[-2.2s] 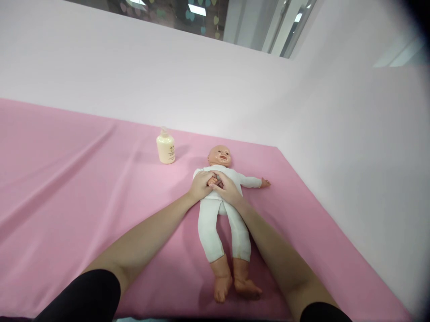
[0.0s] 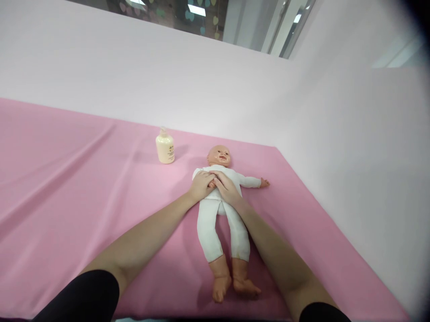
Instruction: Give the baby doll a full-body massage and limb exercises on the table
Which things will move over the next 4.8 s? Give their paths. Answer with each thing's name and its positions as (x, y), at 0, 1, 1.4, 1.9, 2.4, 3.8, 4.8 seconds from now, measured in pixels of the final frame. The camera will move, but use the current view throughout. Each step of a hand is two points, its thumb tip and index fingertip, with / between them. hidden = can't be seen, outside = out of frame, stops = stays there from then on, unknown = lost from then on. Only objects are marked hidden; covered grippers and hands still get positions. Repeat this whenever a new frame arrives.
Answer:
right hand: (216, 179)/(209, 172) (210, 186)/(209, 173) (213, 182)/(209, 172) (215, 180)/(209, 172) (215, 179)/(209, 172) (209, 187)/(209, 172) (211, 187)/(209, 172)

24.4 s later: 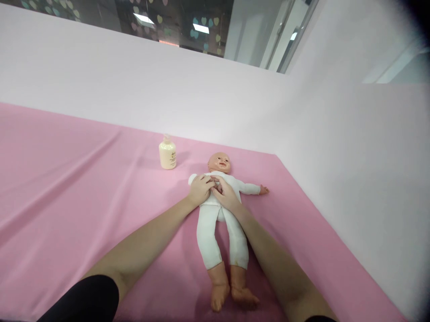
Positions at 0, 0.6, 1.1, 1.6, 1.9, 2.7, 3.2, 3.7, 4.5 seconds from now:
left hand: (211, 187)/(215, 188) (174, 173)/(181, 169) (170, 173)/(176, 171) (195, 188)/(201, 190) (198, 206)/(202, 199) (207, 270)/(224, 260) unknown
right hand: (213, 188)/(210, 177) (213, 189)/(208, 187) (211, 193)/(206, 192) (220, 234)/(200, 223) (220, 237)/(204, 224) (223, 239)/(211, 220) (210, 283)/(201, 249) (209, 287)/(210, 280) (210, 299)/(207, 270)

